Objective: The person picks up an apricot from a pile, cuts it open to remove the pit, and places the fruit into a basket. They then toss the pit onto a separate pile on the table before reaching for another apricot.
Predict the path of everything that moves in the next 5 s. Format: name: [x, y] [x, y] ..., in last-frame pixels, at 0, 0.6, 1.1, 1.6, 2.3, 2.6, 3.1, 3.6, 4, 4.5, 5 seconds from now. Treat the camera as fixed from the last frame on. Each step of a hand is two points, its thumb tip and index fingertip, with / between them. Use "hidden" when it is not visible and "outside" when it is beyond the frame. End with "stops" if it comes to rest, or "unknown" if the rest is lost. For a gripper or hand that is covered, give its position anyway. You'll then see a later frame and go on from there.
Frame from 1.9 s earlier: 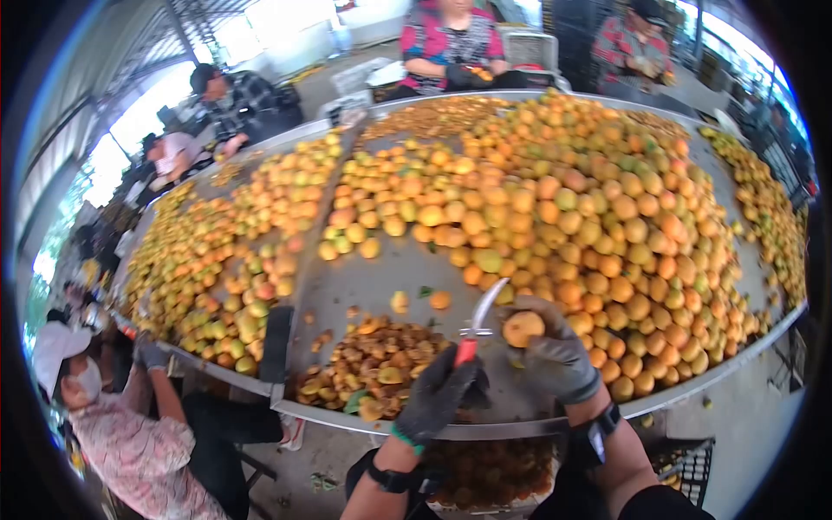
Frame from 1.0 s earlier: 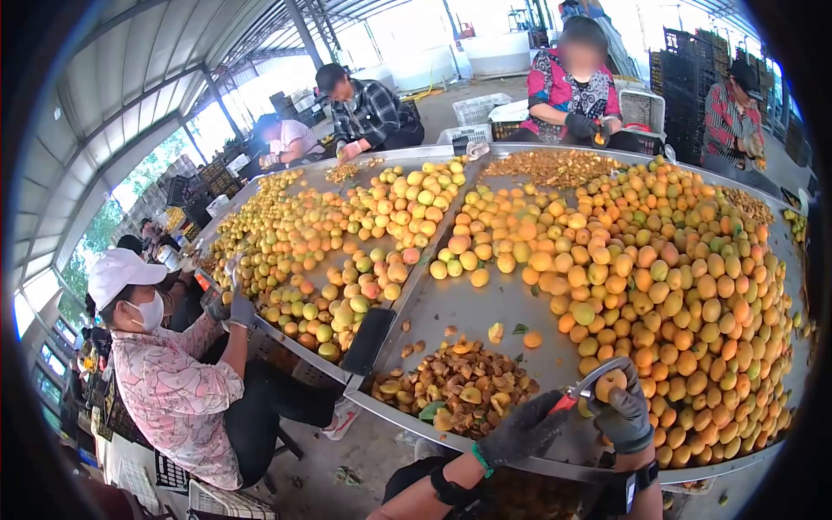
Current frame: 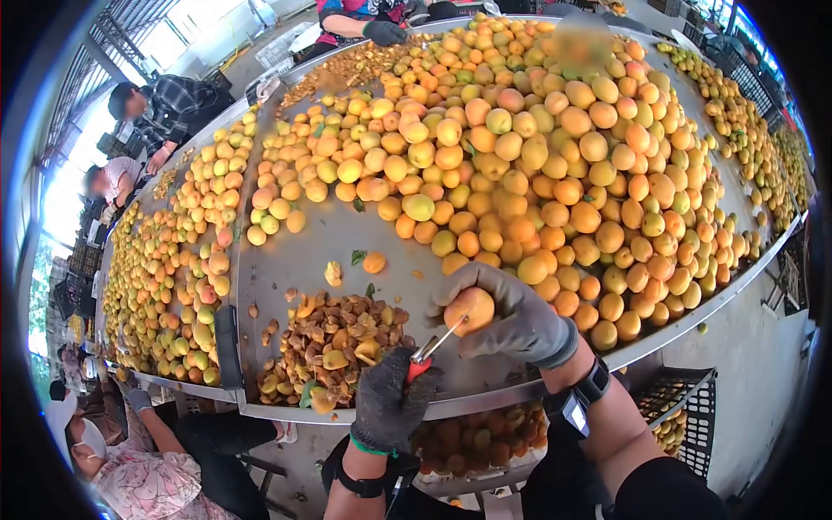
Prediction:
red-handled curved knife: [424, 355] [433, 368] [434, 368] [421, 349] [435, 353] [438, 354] [444, 344] [396, 341] [425, 363] [430, 354] [448, 351]
orange apricot: [469, 311] [473, 319] [474, 319] [456, 325] [458, 334] [460, 333] [462, 325] [464, 295] [466, 323] [467, 321] [477, 330]
left hand: [428, 378]/[423, 350] [444, 383]/[427, 366] [446, 382]/[431, 369] [432, 370]/[422, 359] [448, 370]/[431, 356] [445, 367]/[436, 353] [448, 349]/[441, 341] [419, 366]/[408, 328] [450, 374]/[435, 339] [447, 365]/[438, 349] [455, 360]/[449, 343]
right hand: [460, 354]/[444, 298] [470, 367]/[448, 307] [476, 369]/[452, 304] [447, 368]/[433, 317] [462, 365]/[434, 328] [459, 364]/[440, 327] [462, 341]/[446, 312] [486, 305]/[457, 268] [458, 360]/[447, 312] [462, 361]/[450, 308] [462, 366]/[463, 320]

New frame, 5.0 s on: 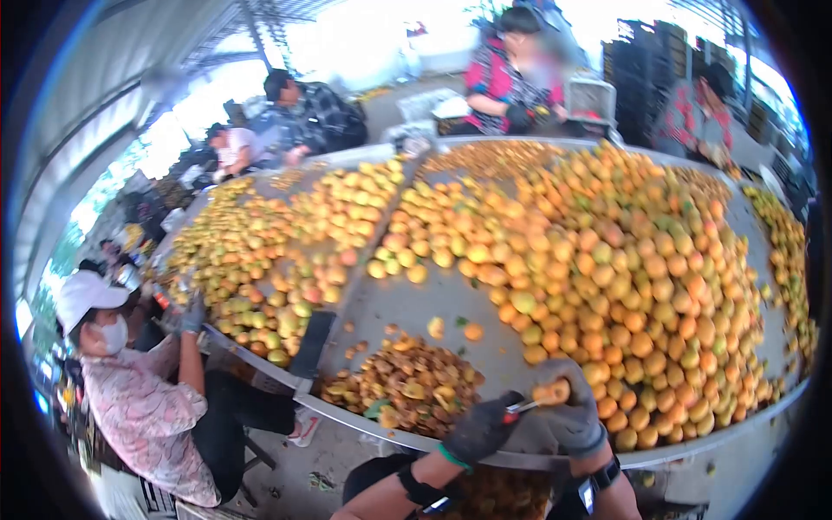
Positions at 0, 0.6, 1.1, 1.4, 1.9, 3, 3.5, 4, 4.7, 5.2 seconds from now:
red-handled curved knife: [516, 408] [517, 406] [520, 409] [520, 399] [516, 399] [502, 405] [513, 394] [502, 393] stops
orange apricot: [551, 391] [540, 399] [540, 404] [543, 388] [535, 389] [527, 393] [535, 380] [519, 378] [522, 375] [526, 377]
left hand: [519, 416]/[519, 403] [515, 410]/[516, 397] [522, 412]/[524, 398] [523, 408]/[523, 391] [518, 406]/[515, 389] [506, 413]/[507, 384] [519, 414]/[520, 402] [504, 402]/[495, 392] [500, 403]/[495, 382] [498, 402]/[497, 385]
right hand: [533, 413]/[545, 382] [533, 418]/[538, 387] [535, 421]/[535, 396] [536, 405]/[533, 372] [523, 400]/[527, 370] [516, 410]/[515, 380] [528, 386]/[518, 372] [527, 377]/[517, 363] [513, 385]/[511, 370] [513, 391]/[516, 370]

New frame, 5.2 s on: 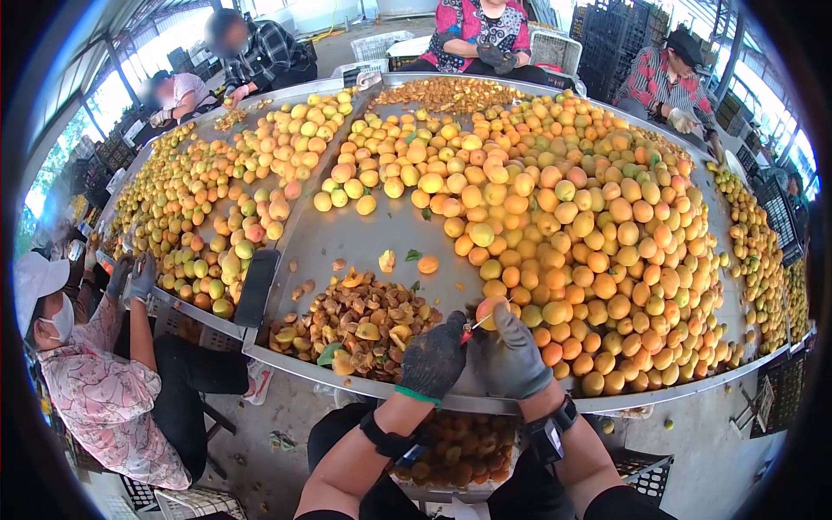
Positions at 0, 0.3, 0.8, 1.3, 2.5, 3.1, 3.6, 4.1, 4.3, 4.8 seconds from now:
red-handled curved knife: [469, 330] [467, 330] [471, 331] [467, 325] [410, 302] [376, 304] [382, 309] [372, 293] [366, 300] [364, 304]
orange apricot: [491, 313] [489, 314] [495, 312] [493, 311] [466, 349] [451, 371] [451, 377] [446, 374] stops
left hand: [463, 341]/[460, 322] [461, 343]/[457, 323] [473, 334]/[472, 316] [480, 347]/[479, 342] [446, 322]/[444, 321] [400, 284]/[397, 271] [409, 305]/[409, 295] [402, 283]/[398, 280] [396, 289]/[393, 286] [395, 292]/[393, 292]
right hand: [478, 328]/[480, 305] [477, 320]/[477, 301] [495, 314]/[488, 295] [488, 329]/[485, 309] [474, 331]/[456, 330] [430, 361]/[427, 354] [444, 355]/[431, 355] [449, 352]/[431, 350] [450, 351]/[431, 349] [449, 352]/[435, 342]

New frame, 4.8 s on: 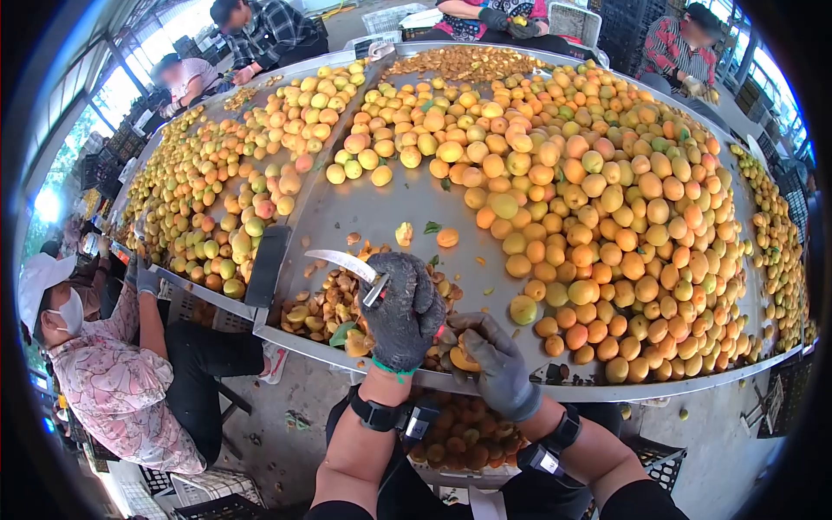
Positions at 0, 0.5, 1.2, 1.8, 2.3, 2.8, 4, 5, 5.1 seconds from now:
red-handled curved knife: [376, 283] [384, 286] [415, 281] [343, 272] [352, 282] [396, 272] [443, 294] [491, 315] [489, 317]
left hand: [410, 269]/[408, 270] [422, 279]/[415, 272] [451, 278]/[451, 279] [367, 248]/[372, 253] [368, 260]/[366, 260] [426, 267]/[426, 272] [470, 291]/[468, 298] [489, 330]/[484, 310] [505, 333]/[500, 321]
right hand: [470, 335]/[454, 323] [477, 330]/[457, 327] [485, 327]/[472, 329] [462, 332]/[462, 329] [478, 368]/[463, 363] [524, 181]/[520, 160] [520, 198]/[517, 168] [500, 332]/[499, 314] [510, 322]/[504, 307]

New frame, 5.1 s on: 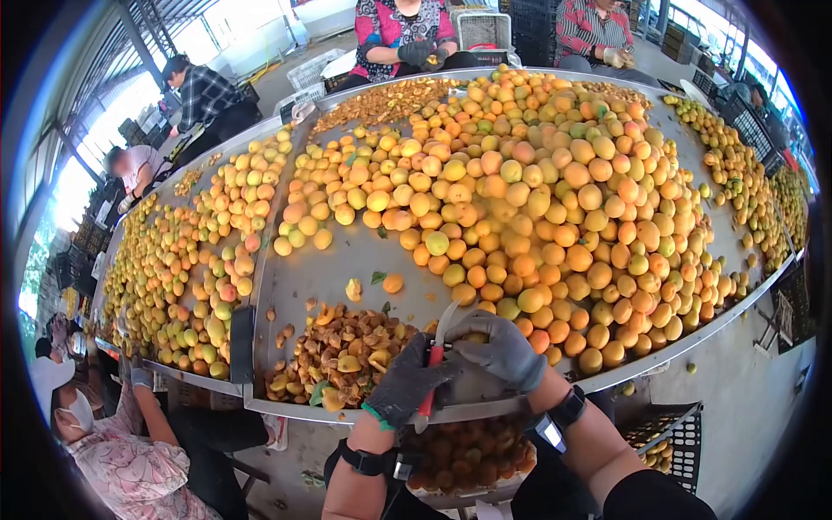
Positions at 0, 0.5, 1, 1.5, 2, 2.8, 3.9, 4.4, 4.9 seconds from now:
red-handled curved knife: [435, 351] [443, 346] [445, 343] [446, 347] [455, 352] [448, 342] [444, 366] [457, 368] [466, 366]
yellow-green apricot: [473, 338] [470, 342] [483, 335] [475, 342] [478, 346] [475, 341] [489, 330] [499, 333] [502, 336]
left hand: [453, 362]/[448, 351] [458, 371]/[449, 352] [466, 371]/[445, 343] [456, 362]/[442, 349] [459, 373]/[452, 347] [466, 368]/[459, 353] [464, 382]/[447, 369] [471, 378]/[453, 372] [468, 375]/[461, 359]
right hand: [456, 350]/[450, 337] [452, 367]/[451, 328] [458, 351]/[456, 331] [464, 362]/[464, 329] [471, 367]/[463, 331] [467, 353]/[468, 311] [487, 359]/[479, 305] [489, 365]/[484, 317] [492, 364]/[491, 321]

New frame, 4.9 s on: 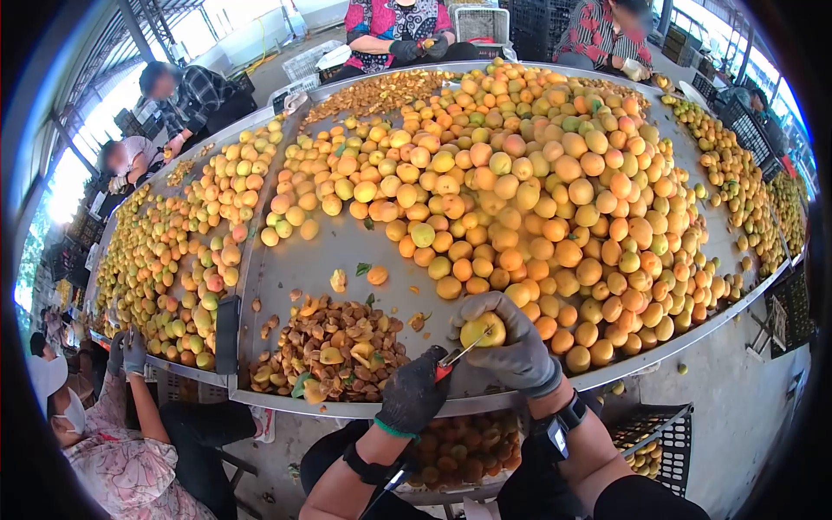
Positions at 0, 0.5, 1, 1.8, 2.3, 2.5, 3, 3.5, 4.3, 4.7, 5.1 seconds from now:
red-handled curved knife: [449, 361] [443, 348] [432, 336] [436, 342] [442, 339] [429, 347] [428, 346] [428, 349] [429, 357] stops
yellow-green apricot: [482, 331] [467, 322] [451, 311] [449, 320] [453, 315] [443, 319] [442, 321] [444, 327] [444, 326] [442, 326] [448, 332]
left hand: [450, 370]/[443, 354] [443, 356]/[437, 339] [427, 346]/[419, 328] [425, 354]/[423, 334] [445, 353]/[433, 328] [437, 358]/[423, 329] [416, 357]/[405, 310] [431, 353]/[423, 303] [444, 364]/[421, 303] [428, 361]/[418, 307] [445, 357]/[437, 310]
right hand: [471, 361]/[471, 316] [464, 331]/[450, 306] [462, 303]/[437, 301] [452, 317]/[438, 317] [462, 308]/[449, 297] [439, 325]/[438, 300] [442, 322]/[432, 315] [435, 335]/[435, 313] [429, 336]/[436, 320] [429, 343]/[432, 326] [431, 362]/[438, 334]

